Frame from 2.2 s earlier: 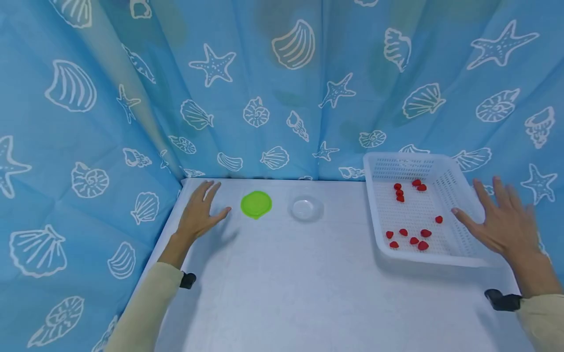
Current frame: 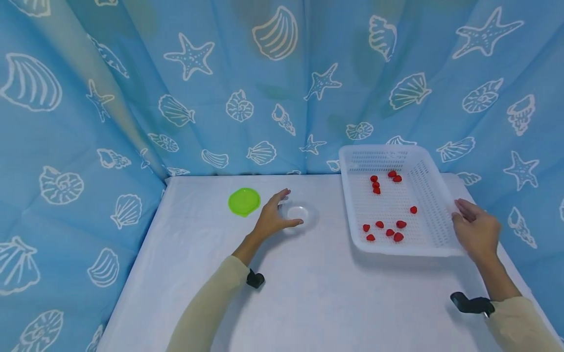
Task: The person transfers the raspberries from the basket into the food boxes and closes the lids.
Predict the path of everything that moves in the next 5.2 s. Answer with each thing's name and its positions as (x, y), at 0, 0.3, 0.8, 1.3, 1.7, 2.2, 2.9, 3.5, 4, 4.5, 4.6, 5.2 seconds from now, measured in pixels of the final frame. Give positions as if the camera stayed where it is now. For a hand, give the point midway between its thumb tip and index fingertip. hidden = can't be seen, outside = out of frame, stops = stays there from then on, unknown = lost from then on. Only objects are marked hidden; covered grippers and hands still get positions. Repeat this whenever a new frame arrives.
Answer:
red raspberry: (377, 191) (377, 191) (377, 191) (377, 191) (377, 191) (377, 191) (369, 190) (366, 185) (360, 177) (341, 182) (334, 186) (305, 202)
right hand: (455, 203) (454, 203) (450, 190) (419, 172) (394, 177) (378, 188) (372, 191) (373, 188) (370, 174) (348, 171) (341, 173) (312, 181)

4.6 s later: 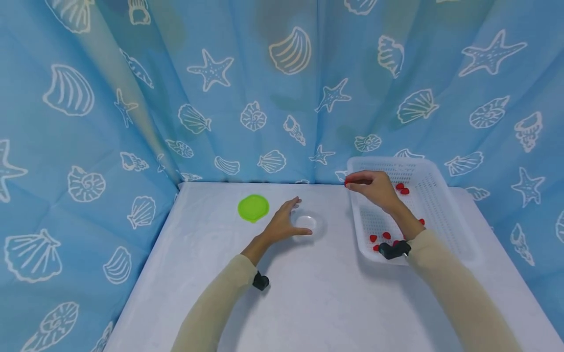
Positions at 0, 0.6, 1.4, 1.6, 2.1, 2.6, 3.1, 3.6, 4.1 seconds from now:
red raspberry: (346, 184) (319, 192) (299, 203) (296, 209) (299, 211) (298, 214) (298, 215) hidden hidden
right hand: (349, 182) (321, 189) (305, 203) (302, 206) (303, 209) (302, 212) (301, 213) (302, 210) (312, 197)

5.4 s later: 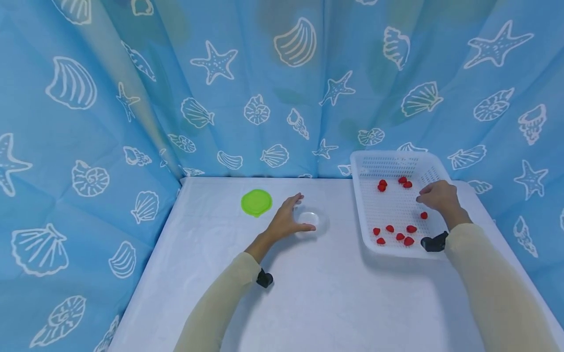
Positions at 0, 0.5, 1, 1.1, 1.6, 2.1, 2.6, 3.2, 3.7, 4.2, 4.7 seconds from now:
red raspberry: (424, 215) (424, 215) (420, 214) (419, 213) (416, 212) (413, 206) (397, 188) (376, 175) (345, 173) (318, 183) (302, 198)

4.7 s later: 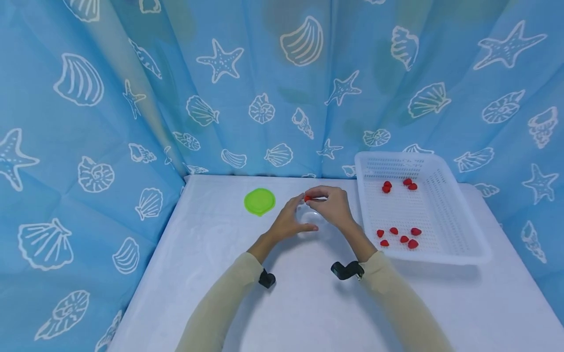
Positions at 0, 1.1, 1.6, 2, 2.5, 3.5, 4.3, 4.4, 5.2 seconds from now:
red raspberry: (307, 198) (308, 205) (309, 207) (317, 216) stops
right hand: (310, 197) (310, 205) (311, 207) (309, 207) (312, 198) (370, 159) (382, 186) (382, 188) (381, 191)

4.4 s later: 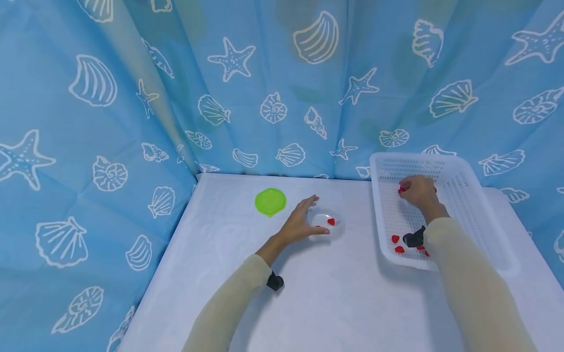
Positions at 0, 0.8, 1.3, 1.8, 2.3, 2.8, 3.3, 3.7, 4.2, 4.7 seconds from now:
red raspberry: (401, 192) (402, 193) (396, 195) (394, 195) (393, 194) (390, 196) (389, 195) (389, 195) (387, 191) (387, 172)
right hand: (398, 190) (397, 194) (396, 195) (393, 192) (391, 194) (391, 196) (387, 194) (386, 194) (387, 189) (388, 172)

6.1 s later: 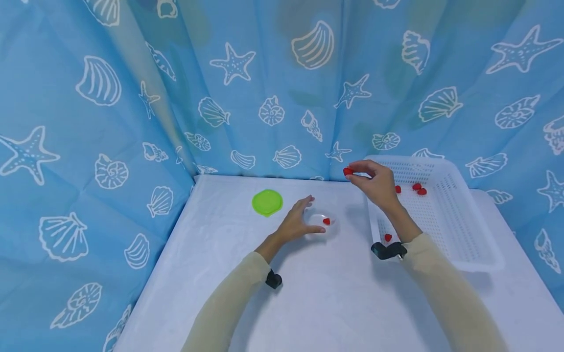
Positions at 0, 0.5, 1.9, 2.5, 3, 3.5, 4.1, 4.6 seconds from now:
red raspberry: (347, 171) (329, 182) (317, 206) (317, 207) (316, 208) (311, 221) stops
right hand: (350, 171) (332, 182) (319, 204) (319, 205) (318, 205) (318, 206) (320, 198) (344, 167)

